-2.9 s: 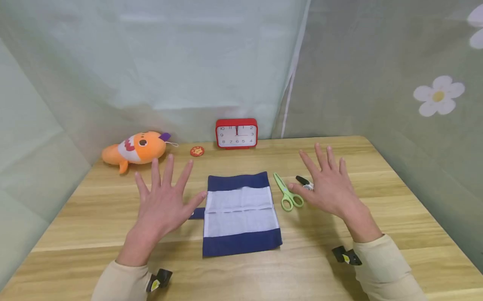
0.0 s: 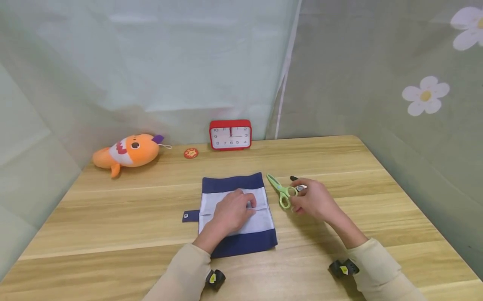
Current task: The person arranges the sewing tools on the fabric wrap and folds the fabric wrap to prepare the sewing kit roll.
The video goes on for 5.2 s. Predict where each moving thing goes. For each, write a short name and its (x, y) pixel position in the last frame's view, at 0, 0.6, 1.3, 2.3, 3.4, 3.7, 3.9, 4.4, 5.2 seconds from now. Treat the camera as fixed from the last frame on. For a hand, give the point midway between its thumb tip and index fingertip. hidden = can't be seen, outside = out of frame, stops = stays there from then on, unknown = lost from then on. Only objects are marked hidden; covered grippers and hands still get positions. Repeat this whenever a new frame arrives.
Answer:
light green scissors: (281, 190) (285, 184) (281, 187) (281, 188) (273, 187) (273, 187) (272, 185) (270, 183) (262, 192)
right hand: (282, 194) (289, 186) (289, 187) (283, 179) (273, 172) (273, 172) (274, 173) (274, 170) (260, 175)

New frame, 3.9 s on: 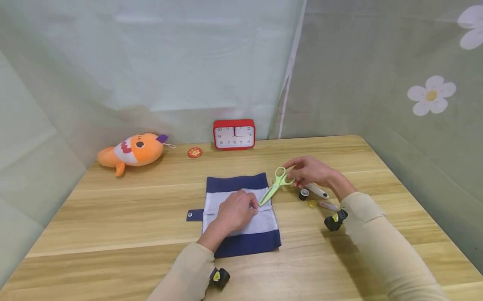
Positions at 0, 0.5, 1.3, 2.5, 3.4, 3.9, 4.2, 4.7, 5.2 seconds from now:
light green scissors: (276, 185) (274, 182) (266, 192) (262, 200) (261, 206) stops
right hand: (278, 172) (278, 170) (264, 175) (259, 185) (258, 193) (259, 193) (259, 194) (259, 194) (282, 177)

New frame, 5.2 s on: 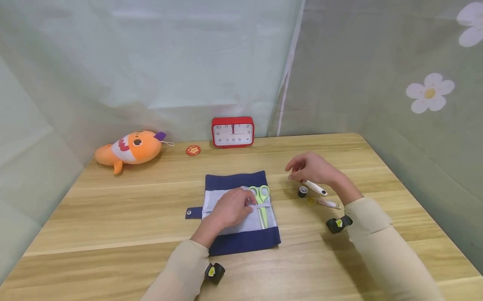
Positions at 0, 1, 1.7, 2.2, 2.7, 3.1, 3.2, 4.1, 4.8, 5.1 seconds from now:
black thread spool: (303, 191) (301, 191) (288, 187) (276, 188) (261, 193) (252, 197) (251, 197) (248, 198) stops
left hand: (245, 208) (236, 210) (235, 210) (234, 207) stops
right hand: (280, 175) (294, 192) (282, 185) (270, 186) (254, 191) (247, 195) (246, 196) (242, 197) stops

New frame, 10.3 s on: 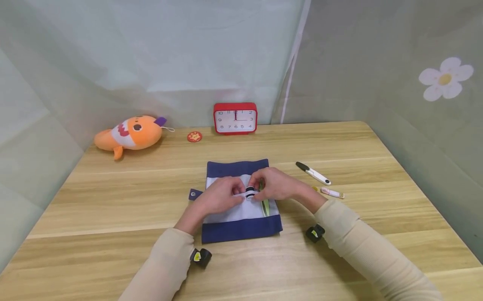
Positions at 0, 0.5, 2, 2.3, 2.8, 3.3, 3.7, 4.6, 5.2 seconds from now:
white thread snips with black cap: (312, 173) (312, 173) (314, 173) (314, 174) (309, 168) (309, 167) (306, 167) (274, 166) (254, 170)
right hand: (244, 196) (246, 188) (317, 182) (317, 182) (315, 170) (314, 163) (312, 163) (279, 157) (255, 156)

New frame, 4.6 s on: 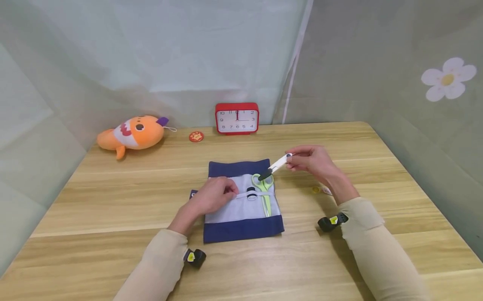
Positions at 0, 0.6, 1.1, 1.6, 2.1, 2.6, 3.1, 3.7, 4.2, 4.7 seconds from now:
white thread snips with black cap: (275, 166) (255, 170) (251, 173) (247, 175) (243, 181) (243, 183) (242, 186) (241, 190) (242, 193) (241, 195)
right hand: (280, 157) (256, 156) (250, 159) (242, 162) (238, 166) (236, 167) (234, 169) (233, 174) (234, 176) (234, 178)

